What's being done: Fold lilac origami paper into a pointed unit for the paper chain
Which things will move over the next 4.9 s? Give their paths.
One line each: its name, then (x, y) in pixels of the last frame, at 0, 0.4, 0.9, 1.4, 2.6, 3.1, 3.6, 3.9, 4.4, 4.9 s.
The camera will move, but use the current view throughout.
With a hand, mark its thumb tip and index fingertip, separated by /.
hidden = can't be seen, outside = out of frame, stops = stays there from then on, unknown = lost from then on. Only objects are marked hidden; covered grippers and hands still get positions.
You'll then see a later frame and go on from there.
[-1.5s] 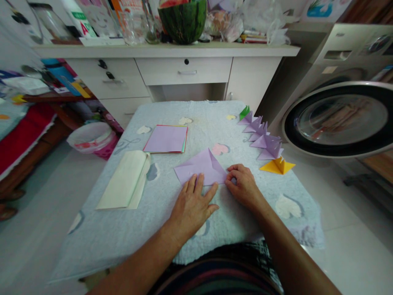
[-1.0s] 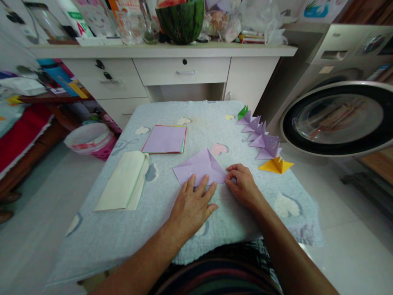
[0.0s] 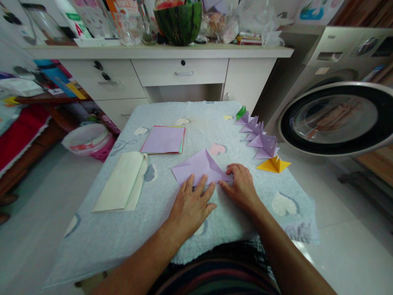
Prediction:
left hand: (213, 204)/(215, 185) (214, 205)/(214, 185) (213, 204)/(214, 185) (213, 204)/(215, 184) (212, 205)/(211, 185) (200, 210)/(203, 185) (181, 214)/(187, 189) (181, 214)/(186, 189) stops
right hand: (222, 180)/(226, 174) (223, 180)/(227, 174) (234, 178)/(231, 171) (220, 179)/(229, 167) (220, 190)/(208, 183) (213, 196)/(205, 185) (196, 208)/(194, 185) (195, 210)/(194, 186) (225, 205)/(222, 184) (233, 184)/(236, 189)

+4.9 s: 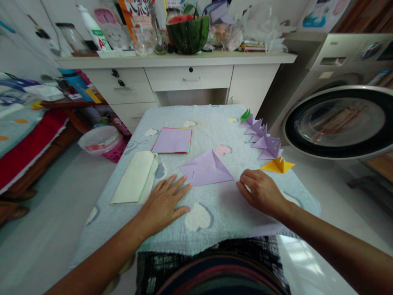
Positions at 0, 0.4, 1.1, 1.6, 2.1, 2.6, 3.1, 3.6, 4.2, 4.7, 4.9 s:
left hand: (187, 208)/(191, 187) (189, 195)/(191, 174) (185, 181)/(192, 182) (204, 192)/(202, 194) (205, 190)/(204, 191) (204, 185)/(203, 187) (199, 180)/(197, 180) (197, 178)/(196, 181) (195, 177)/(195, 180) stops
right hand: (238, 182)/(240, 187) (206, 184)/(205, 165) (220, 183)/(215, 188) (229, 188)/(220, 173) (231, 183)/(228, 185) (231, 185)/(228, 186) (230, 182)/(229, 185) stops

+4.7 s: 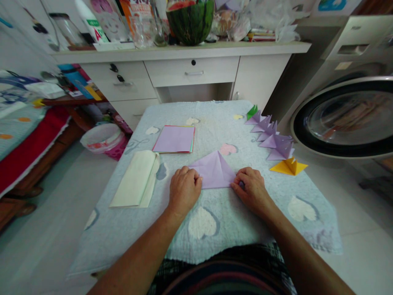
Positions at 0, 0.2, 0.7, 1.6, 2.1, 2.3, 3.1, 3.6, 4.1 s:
left hand: (200, 178)/(198, 181) (200, 178)/(197, 181) (200, 178)/(199, 178) (218, 202)/(211, 180) (218, 202)/(212, 181) (221, 207)/(219, 183) (223, 209)/(220, 184) (224, 208)/(222, 186) (228, 214)/(227, 188)

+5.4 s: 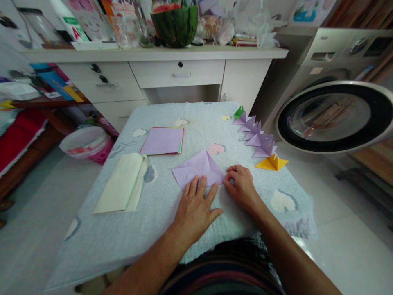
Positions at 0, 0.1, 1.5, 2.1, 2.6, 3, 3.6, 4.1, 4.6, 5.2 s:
right hand: (225, 180)/(225, 182) (226, 180)/(226, 182) (228, 180)/(226, 182) (228, 179)/(227, 182) (223, 181)/(227, 181) (226, 180)/(227, 178) (235, 182)/(228, 177) (227, 191)/(213, 181) (216, 194)/(210, 185) (211, 199)/(205, 186)

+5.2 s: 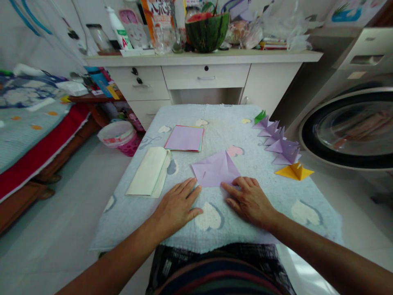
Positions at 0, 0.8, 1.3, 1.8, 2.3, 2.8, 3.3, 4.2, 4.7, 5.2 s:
creased lilac origami sheet: (217, 170) (217, 171) (218, 171) (219, 171) (219, 172) (225, 168) (225, 167) (227, 164) stops
left hand: (200, 210)/(201, 189) (208, 202)/(211, 191) (207, 201)/(211, 191) (207, 188)/(202, 170) (199, 190)/(209, 193) (204, 190)/(212, 189) (207, 181)/(208, 178) (211, 182)/(204, 163) (212, 185)/(205, 164) (209, 185)/(202, 163)
right hand: (227, 199)/(222, 185) (215, 202)/(211, 186) (247, 202)/(243, 188) (238, 174)/(238, 164) (236, 173)/(234, 163) (243, 168)/(244, 169) (239, 172)/(237, 162) (238, 179)/(232, 165) (238, 179)/(232, 165) (241, 171)/(237, 161)

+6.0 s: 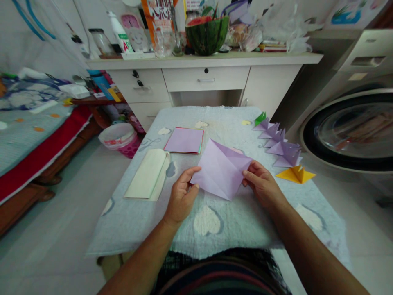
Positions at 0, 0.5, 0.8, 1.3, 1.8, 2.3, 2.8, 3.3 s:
creased lilac origami sheet: (221, 170) (226, 170) (228, 169) (231, 170) (223, 172) (217, 187) (222, 182) (214, 201)
left hand: (199, 185)/(200, 169) (203, 181)/(202, 167) (205, 179)/(204, 168) (207, 179)/(207, 177) (206, 179)/(205, 149) (197, 204)/(209, 198) (196, 187)/(208, 185) (191, 203)/(204, 201)
right hand: (242, 172)/(242, 163) (247, 168)/(243, 164) (248, 166)/(244, 161) (250, 164)/(247, 161) (244, 178)/(242, 174) (235, 198)/(232, 193) (245, 176)/(230, 168) (237, 209)/(220, 199)

